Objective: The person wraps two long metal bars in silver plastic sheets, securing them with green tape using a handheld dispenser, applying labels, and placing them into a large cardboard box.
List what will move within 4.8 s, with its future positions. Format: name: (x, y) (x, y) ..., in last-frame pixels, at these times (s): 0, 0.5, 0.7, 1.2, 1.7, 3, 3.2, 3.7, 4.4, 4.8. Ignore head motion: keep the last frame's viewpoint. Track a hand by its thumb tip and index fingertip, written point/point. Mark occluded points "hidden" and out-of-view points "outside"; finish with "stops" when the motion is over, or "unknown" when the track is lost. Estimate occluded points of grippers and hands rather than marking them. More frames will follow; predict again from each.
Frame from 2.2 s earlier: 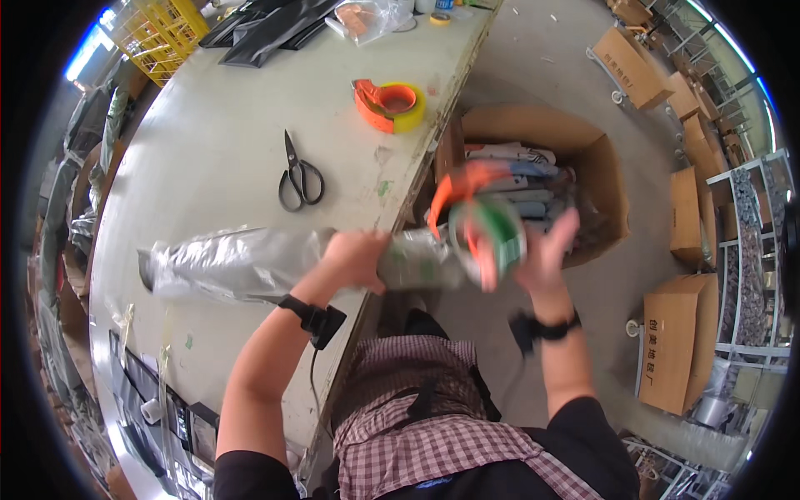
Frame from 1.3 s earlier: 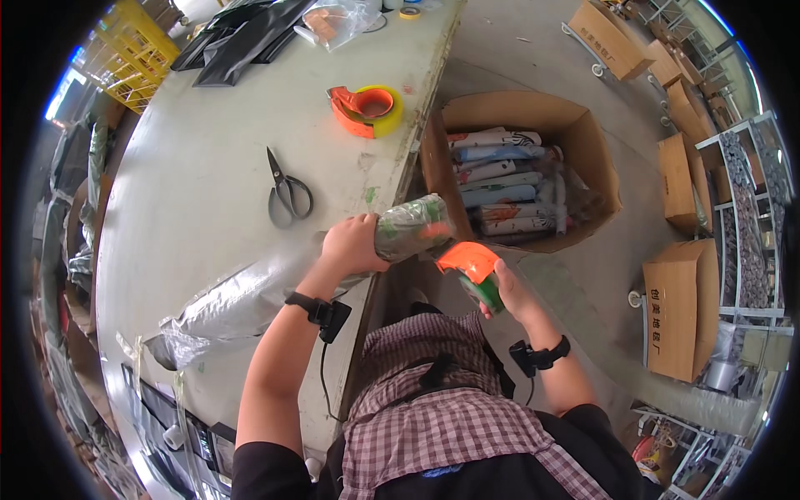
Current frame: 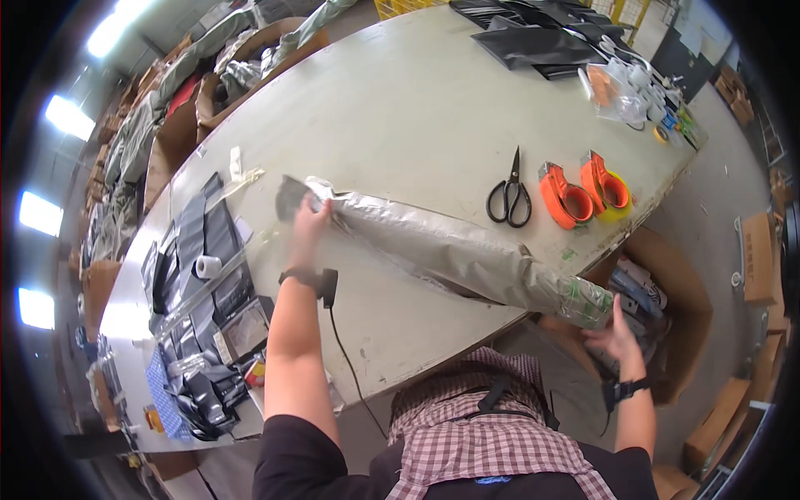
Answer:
long package in silver plastic: (456, 254) (493, 217) (404, 236) (415, 273) (437, 267) (421, 289) stops
left hand: (331, 198)/(321, 194) (413, 342)/(385, 331) (466, 377)/(437, 360) (404, 378)/(388, 363) (266, 357)/(255, 348) (259, 353)/(253, 340) (266, 357)/(254, 346) (271, 358)/(260, 347) (264, 365)/(254, 359) (255, 364)/(249, 358)
right hand: (613, 290)/(594, 295) (632, 114)/(616, 95) (449, 269)/(432, 218) (493, 346)/(486, 335) (514, 357)/(510, 349) (474, 388)/(471, 384) (464, 398)/(461, 393) (459, 398)/(455, 395) (455, 404)/(453, 400) (432, 410)/(431, 406)

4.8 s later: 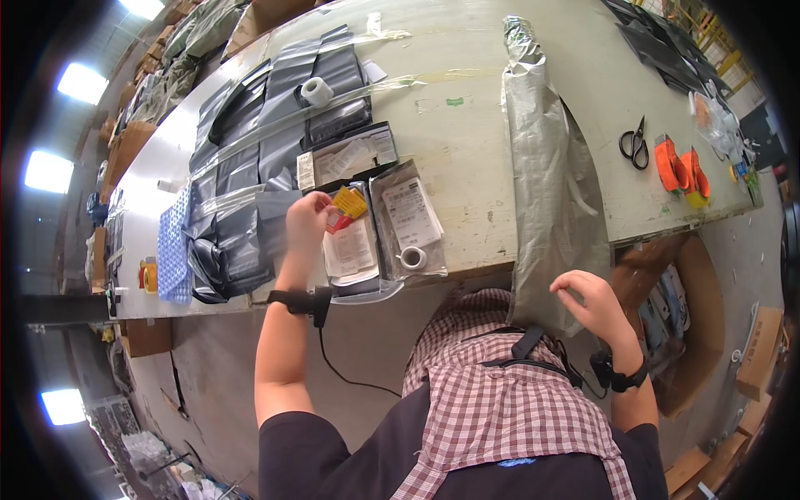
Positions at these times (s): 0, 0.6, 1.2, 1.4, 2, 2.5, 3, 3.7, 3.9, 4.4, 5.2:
yellow and red card: (346, 209) (490, 270) (526, 287) (534, 298) (587, 333) (583, 339) (577, 339) (609, 344) (589, 371) (588, 348) (607, 359)
left hand: (335, 207)/(330, 198) (371, 233)/(354, 236) (358, 237)/(352, 239) (358, 236)/(351, 238) (361, 227)/(348, 231) (364, 229)/(349, 230) (362, 234)/(348, 228) (551, 338)/(554, 319) (544, 333)/(562, 318) (543, 318)/(557, 307) (555, 304)/(551, 299)
right hand: (563, 290)/(562, 287) (496, 271)/(486, 263) (528, 289)/(519, 283) (535, 296)/(524, 287) (584, 328)/(575, 321) (582, 333)/(571, 325) (575, 333)/(565, 324) (595, 346)/(604, 325) (582, 363)/(587, 345) (576, 315)/(566, 314) (585, 347)/(575, 342)

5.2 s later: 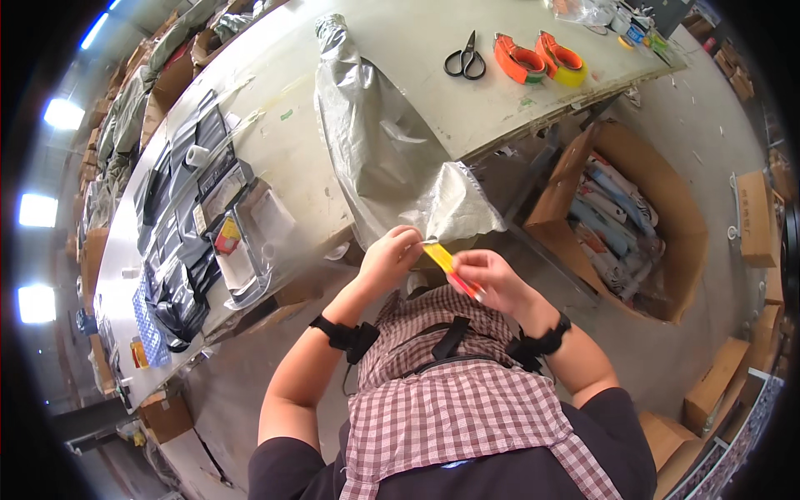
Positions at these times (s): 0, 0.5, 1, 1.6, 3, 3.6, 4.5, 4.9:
long package in silver plastic: (381, 144) (379, 138) (380, 148) (359, 108) (439, 67) (451, 54) (487, 42) (487, 42)
orange dispenser with yellow tape: (561, 61) (561, 61) (561, 61) (561, 61) (572, 70) (586, 72) (486, 127) (490, 125)
left hand: (416, 243)/(414, 239) (450, 270)/(449, 263) (363, 227)/(379, 205) (337, 170)/(354, 179) (519, 161)/(528, 138) (489, 166)/(521, 133) (498, 107)/(487, 115) (489, 112)/(491, 118)
right hand: (457, 272)/(447, 271) (415, 224)/(409, 208) (511, 251)/(504, 235) (429, 142)/(436, 156) (563, 70)/(574, 81) (572, 86)/(567, 90) (453, 165)/(465, 151) (458, 164)/(468, 155)

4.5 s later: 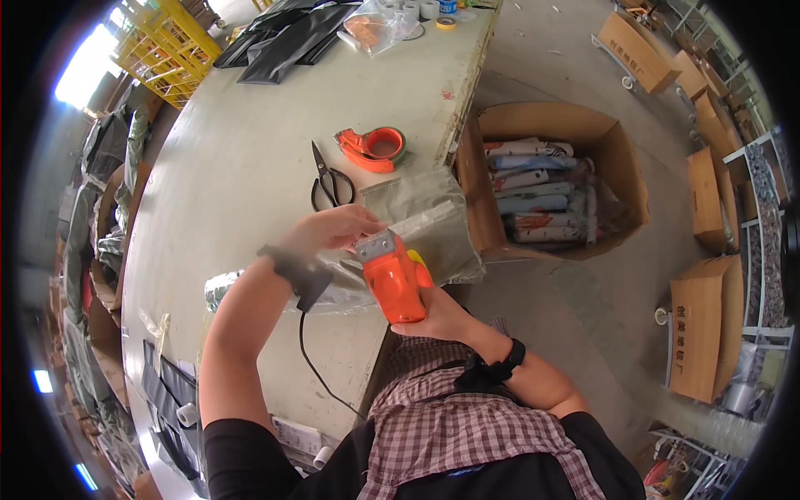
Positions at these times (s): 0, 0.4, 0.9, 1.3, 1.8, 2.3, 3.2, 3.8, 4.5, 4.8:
long package in silver plastic: (352, 265) (352, 265) (352, 265) (352, 265) (382, 254) (368, 253) (323, 279) (331, 264) (346, 261) (357, 252)
orange dispenser with yellow tape: (396, 278) (399, 272) (395, 282) (391, 289) (428, 313) (431, 308) (446, 246) (478, 307) (491, 299) (523, 302)
left hand: (384, 225)/(380, 239) (381, 238)/(387, 242) (372, 239)/(382, 245) (372, 251)/(378, 254) (382, 194)/(374, 176) (370, 228)/(359, 189) (401, 295)/(416, 249) (404, 279)/(410, 236) (414, 259)/(409, 215) (417, 242)/(405, 198)
right hand: (395, 328)/(392, 298) (398, 323)/(397, 300) (403, 333)/(401, 307) (398, 336)/(396, 310) (430, 318)/(416, 319) (447, 303)/(426, 310) (559, 213)/(440, 230) (526, 279)/(470, 300) (507, 287)/(486, 306) (516, 283)/(517, 292)

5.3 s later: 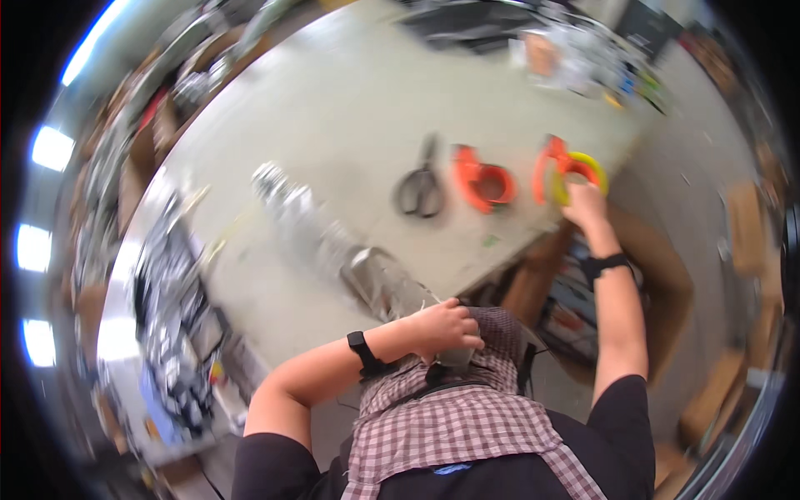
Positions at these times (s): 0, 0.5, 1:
long package in silver plastic: (356, 265) (320, 257) (300, 263)
orange dispenser with yellow tape: (570, 175) (509, 176) (509, 176)
left hand: (442, 348)/(479, 335) (276, 339)/(265, 340) (271, 347)/(271, 356)
right hand: (567, 202)/(569, 191) (372, 319)/(371, 266) (351, 295)/(343, 274)

